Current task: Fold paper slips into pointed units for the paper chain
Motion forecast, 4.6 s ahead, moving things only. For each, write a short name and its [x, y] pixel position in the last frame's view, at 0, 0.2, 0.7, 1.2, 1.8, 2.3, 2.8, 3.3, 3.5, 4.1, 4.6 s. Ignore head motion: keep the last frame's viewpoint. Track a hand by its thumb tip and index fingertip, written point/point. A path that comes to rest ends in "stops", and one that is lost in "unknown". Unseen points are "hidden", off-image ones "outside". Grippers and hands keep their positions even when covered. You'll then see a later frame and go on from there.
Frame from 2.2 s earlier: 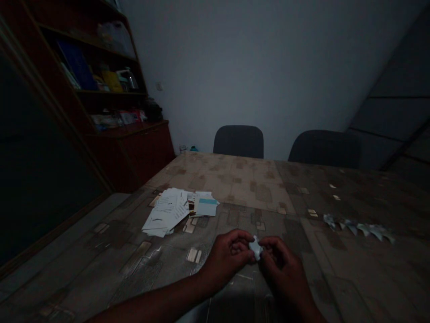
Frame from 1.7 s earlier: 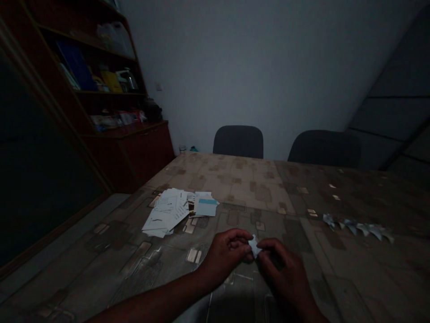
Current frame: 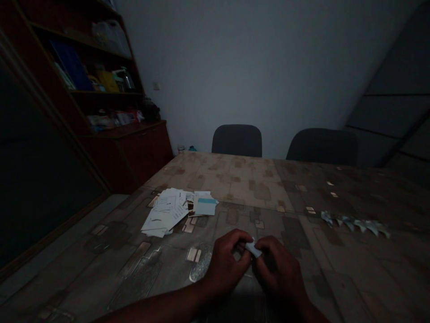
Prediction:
small folded paper slip: [253, 249] [252, 247] [251, 247] [251, 249] [250, 253] [256, 250] [257, 252] [256, 251] [256, 251] [258, 251] [257, 256]
left hand: [245, 253]/[253, 244] [249, 253]/[253, 242] [250, 251]/[250, 245] [251, 252]/[253, 244] [252, 257]/[256, 247] [251, 241]/[259, 242] [263, 263]/[259, 248] [261, 262]/[258, 242] [260, 259]/[259, 245] [260, 257]/[258, 246] [258, 260]/[258, 249]
right hand: [261, 254]/[255, 253] [261, 254]/[254, 255] [260, 255]/[252, 256] [260, 256]/[257, 262] [260, 259]/[258, 270] [263, 255]/[261, 257] [263, 257]/[261, 258] [265, 255]/[261, 255] [265, 254]/[261, 253] [266, 252]/[266, 252] [265, 255]/[263, 257]

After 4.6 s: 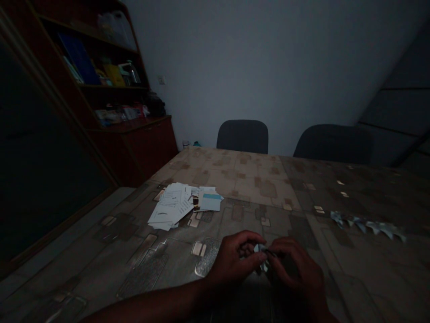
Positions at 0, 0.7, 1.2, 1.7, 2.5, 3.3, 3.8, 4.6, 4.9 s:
left hand: [264, 258]/[265, 247] [259, 257]/[268, 248] [261, 257]/[260, 248] [264, 251]/[259, 248] [263, 241]/[258, 247] [265, 245]/[261, 250] [265, 245]/[260, 250] [266, 247]/[260, 253] [267, 250]/[262, 255]
right hand: [272, 253]/[270, 255] [270, 259]/[265, 253] [267, 254]/[263, 249] [268, 252]/[264, 255] [269, 246]/[268, 252] [269, 247]/[268, 253] [267, 247]/[267, 254] stops

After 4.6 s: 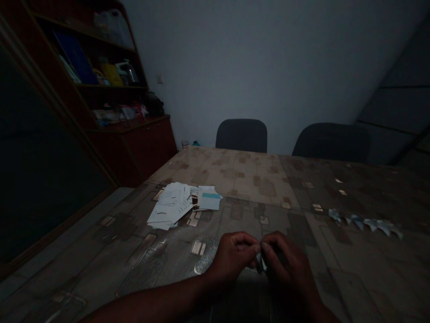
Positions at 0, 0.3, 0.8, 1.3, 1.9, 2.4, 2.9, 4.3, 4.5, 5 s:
small folded paper slip: [261, 257] [261, 258] [261, 254] [257, 248] [260, 251] [260, 246] [260, 245] [256, 251] stops
left hand: [264, 246]/[259, 251] [265, 248]/[261, 254] [263, 244]/[257, 248] [263, 241]/[253, 244] [263, 245]/[257, 245] [259, 245]/[256, 246] [260, 242]/[254, 244] [259, 243]/[254, 246] stops
right hand: [265, 245]/[263, 254] [266, 246]/[266, 255] [269, 243]/[266, 251] [265, 248]/[264, 251] [262, 246]/[263, 248] [255, 249]/[259, 241] [255, 249]/[259, 243] [259, 247]/[260, 252] [258, 247]/[262, 253] [263, 242]/[264, 253]

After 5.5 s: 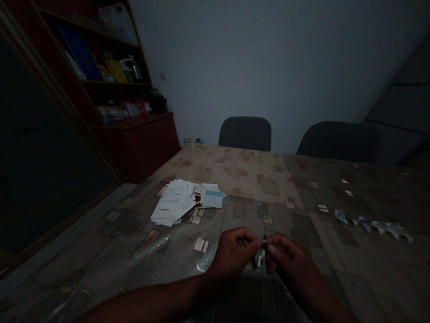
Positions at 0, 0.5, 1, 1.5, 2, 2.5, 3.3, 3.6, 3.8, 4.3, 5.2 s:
small folded paper slip: [261, 252] [260, 255] [261, 254] [260, 255] [262, 255] [262, 252] [262, 245] [262, 248] [261, 242] [262, 249] [261, 255]
left hand: [261, 242]/[258, 248] [261, 246]/[259, 252] [268, 249]/[259, 250] [267, 252]/[259, 254] [268, 252]/[258, 254] [267, 243]/[262, 242] [265, 246]/[256, 239] [264, 244]/[257, 245] [262, 240]/[255, 241] [265, 248]/[257, 248] [261, 259]/[260, 248]
right hand: [266, 243]/[265, 253] [264, 248]/[266, 255] [265, 245]/[268, 252] [264, 248]/[266, 252] [266, 242]/[266, 251] [267, 239]/[271, 250] [265, 243]/[266, 248] [263, 244]/[267, 249] [268, 239]/[265, 242] [264, 245]/[268, 251] [264, 248]/[270, 259]

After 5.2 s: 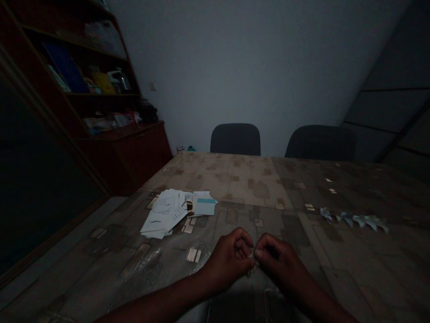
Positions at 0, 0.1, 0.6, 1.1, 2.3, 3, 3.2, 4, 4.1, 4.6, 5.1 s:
small folded paper slip: [253, 258] [254, 258] [252, 253] [251, 242] [254, 243] [253, 243] [254, 241] [255, 244] [252, 240] stops
left hand: [253, 263]/[251, 252] [254, 264]/[252, 252] [252, 255]/[250, 240] [252, 248]/[247, 241] [254, 244]/[246, 244] [252, 237]/[246, 244] [250, 236]/[245, 243] [253, 240]/[247, 250] [250, 237]/[245, 247] stops
right hand: [255, 251]/[262, 262] [256, 250]/[262, 261] [256, 248]/[260, 254] [258, 241]/[261, 250] [256, 243]/[263, 253] [256, 243]/[263, 250] [258, 241]/[262, 242] [260, 239]/[259, 247] [259, 239]/[257, 246] [260, 239]/[259, 251] [266, 235]/[263, 246]

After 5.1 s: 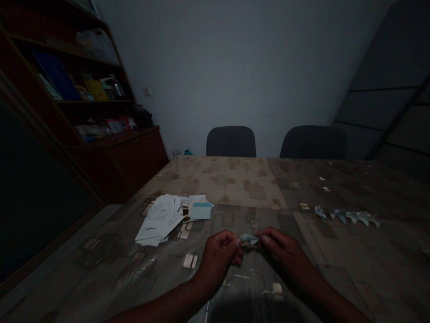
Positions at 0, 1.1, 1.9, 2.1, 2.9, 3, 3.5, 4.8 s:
small folded paper slip: [249, 240] [249, 252] [251, 254] [251, 255] [252, 260] [251, 256] [246, 254] [250, 259]
left hand: [244, 239]/[239, 249] [250, 254]/[247, 265] [246, 253]/[249, 260] [246, 255]/[249, 263] [246, 258]/[247, 265] [245, 254]/[245, 262] [253, 261]/[247, 255] [250, 258]/[250, 264]
right hand: [261, 236]/[258, 247] [256, 250]/[259, 259] [257, 254]/[257, 259] [255, 256]/[255, 260] stops

